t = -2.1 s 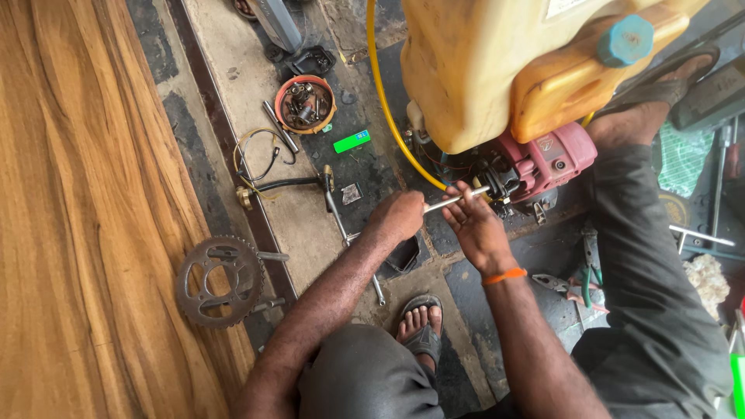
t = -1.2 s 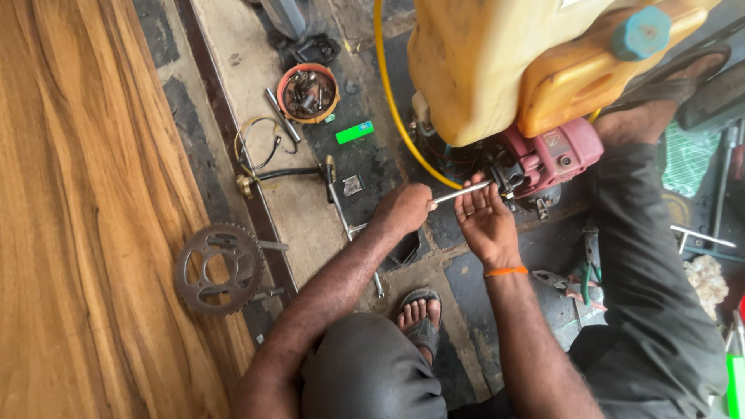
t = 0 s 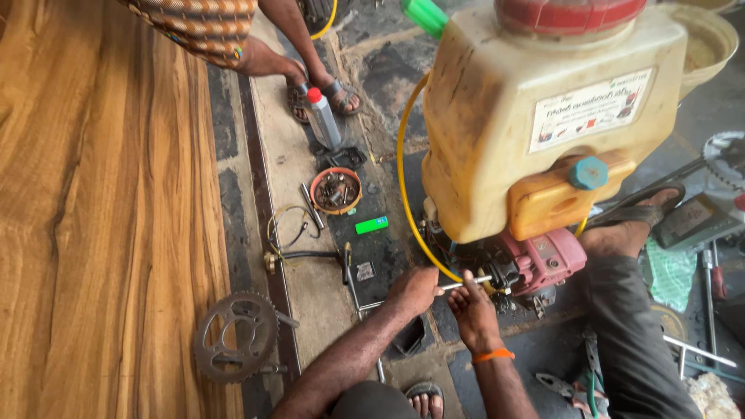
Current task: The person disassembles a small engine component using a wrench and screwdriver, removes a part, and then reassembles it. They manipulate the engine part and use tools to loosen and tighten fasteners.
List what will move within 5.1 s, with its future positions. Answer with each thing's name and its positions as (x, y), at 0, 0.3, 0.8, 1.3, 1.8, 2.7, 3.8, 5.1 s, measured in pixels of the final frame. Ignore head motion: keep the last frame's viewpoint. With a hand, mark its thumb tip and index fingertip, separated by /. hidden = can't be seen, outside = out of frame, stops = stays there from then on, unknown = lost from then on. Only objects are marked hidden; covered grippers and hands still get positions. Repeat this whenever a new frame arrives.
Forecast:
T-handle socket wrench: (431, 291) (428, 292) (430, 287) (408, 285) (410, 287) (421, 275) (419, 277) (417, 285)
left hand: (444, 289)/(433, 283) (449, 294)/(437, 281) (444, 287)/(437, 289) (423, 285)/(418, 286) (421, 282)/(417, 284) (426, 273)/(415, 262) (423, 283)/(416, 280) (358, 319)/(353, 286)
right hand: (471, 275)/(464, 277) (475, 275)/(468, 272) (491, 270)/(482, 263) (460, 285)/(453, 291) (438, 278)/(425, 274) (452, 258)/(440, 262) (450, 258)/(437, 261) (455, 254)/(446, 259)

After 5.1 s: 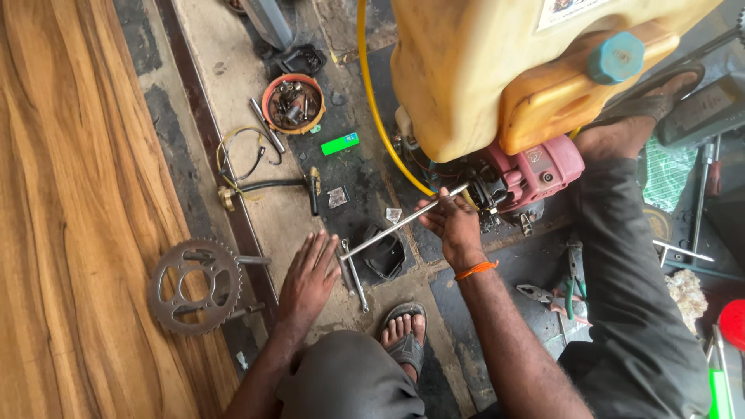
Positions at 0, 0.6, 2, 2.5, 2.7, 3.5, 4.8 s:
T-handle socket wrench: (403, 222) (404, 212) (408, 212) (408, 210) (411, 212) (410, 214) (448, 275)
left hand: (339, 262)/(331, 228) (337, 240)/(352, 262) (419, 211)/(410, 218) (423, 203)/(414, 210) (435, 216)/(427, 199) (433, 215)/(421, 212) (458, 222)/(433, 223)
right hand: (446, 186)/(435, 192) (439, 191)/(425, 186) (445, 196)/(438, 194) (452, 204)/(443, 192) (449, 192)/(443, 191) (449, 184)/(442, 188) (483, 229)/(465, 239)

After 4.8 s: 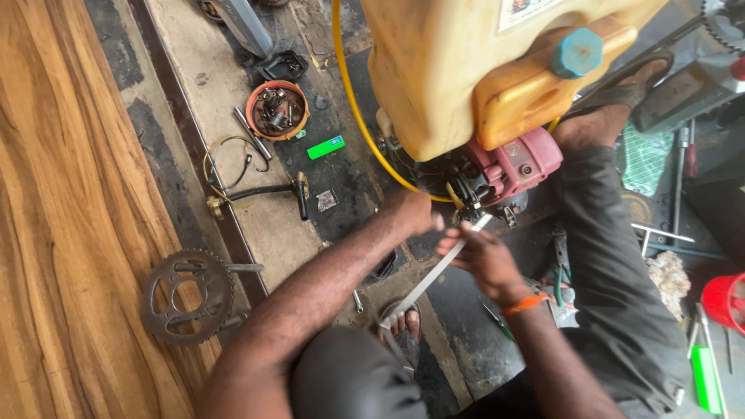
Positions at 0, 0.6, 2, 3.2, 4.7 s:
T-handle socket wrench: (435, 271) (521, 284) (518, 282) stops
left hand: (444, 219)/(419, 221) (449, 181)/(444, 178) (455, 184)/(447, 178) (452, 180)/(444, 177) (449, 187)/(442, 175)
right hand: (466, 224)/(450, 235) (524, 252)/(512, 263) stops

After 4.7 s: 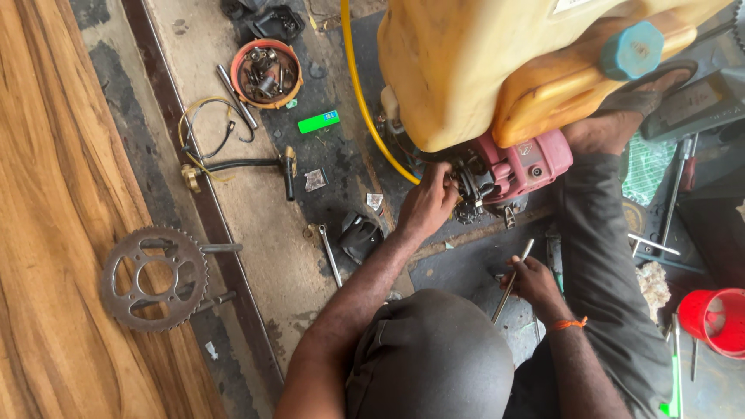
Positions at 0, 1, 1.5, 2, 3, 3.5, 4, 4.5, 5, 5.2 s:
T-handle socket wrench: (511, 283) (511, 281) (511, 280) (511, 284) (611, 358) stops
black plastic air filter housing: (468, 183) (468, 183) (468, 183) (468, 183) (468, 183) (468, 183) (465, 183) (363, 216) stops
left hand: (453, 182)/(447, 168) (455, 175)/(449, 173) (454, 180)/(446, 168) (456, 178)/(450, 179) (366, 230)/(360, 227) (452, 187)/(435, 174) (462, 175)/(459, 174) (387, 232)/(357, 196) (448, 175)/(435, 166) (487, 163)/(483, 162)
right hand: (517, 255)/(508, 264) (519, 256)/(508, 265) (517, 257)/(507, 264) (517, 258)/(509, 265) (599, 249)/(628, 234) (669, 319)/(726, 302) (619, 334)/(649, 326) (651, 346)/(675, 341) (643, 341)/(660, 333) (647, 339)/(665, 331)

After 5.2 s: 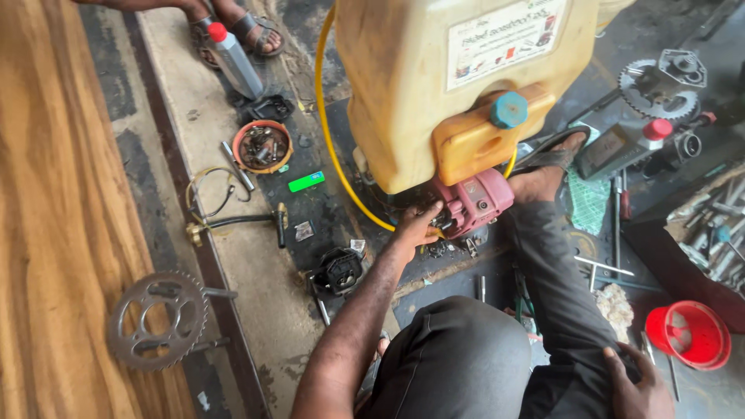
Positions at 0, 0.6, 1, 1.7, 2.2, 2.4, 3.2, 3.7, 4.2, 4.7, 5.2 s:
small metal carburetor: (438, 219) (427, 220) (429, 218) (426, 222) (413, 234) (404, 235) (396, 224) (393, 229) (370, 244) (393, 239) (391, 236)
left hand: (439, 203)/(438, 204) (428, 206)/(431, 207) (434, 208)/(430, 208) (431, 207)/(430, 212) (410, 224)/(417, 223) (399, 216)/(405, 220) (385, 209)/(396, 216) (390, 215)/(400, 228) (365, 224)/(379, 234) (382, 217)/(398, 227) (386, 213)/(401, 222)
right hand: (607, 348)/(624, 340) (609, 347)/(624, 341) (608, 348)/(625, 342) (609, 342)/(627, 337) (568, 321)/(588, 311) (459, 272)/(463, 255) (416, 235)/(416, 231) (423, 241)/(430, 233) (541, 332)/(557, 310) (414, 268)/(421, 248) (408, 242)/(410, 235)

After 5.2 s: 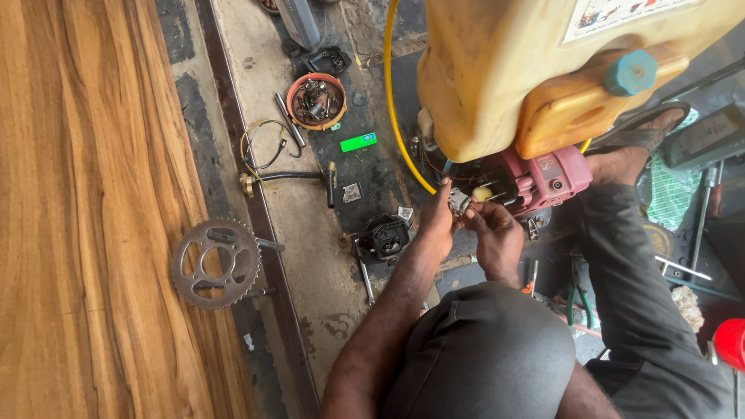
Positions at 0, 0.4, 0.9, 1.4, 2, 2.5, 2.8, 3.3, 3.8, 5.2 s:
small metal carburetor: (459, 203) (457, 201) (459, 199) (466, 187) (467, 186) (465, 187) (457, 184) (431, 179) (409, 192) (435, 220)
left hand: (445, 180)/(460, 192) (439, 180)/(459, 190) (441, 179)/(453, 185) (453, 179)/(462, 179) (462, 168)/(467, 189) (457, 173)/(462, 183) (448, 172)/(456, 181) (425, 162)/(437, 178) (412, 167)/(424, 173) (428, 201)/(432, 195)
right hand: (469, 212)/(471, 206) (473, 214)/(470, 209) (469, 212)/(470, 205) (478, 199)/(475, 196) (471, 197)/(478, 196) (470, 199)/(475, 199) (460, 207)/(474, 188) (689, 404)/outside outside (676, 396)/(670, 397)

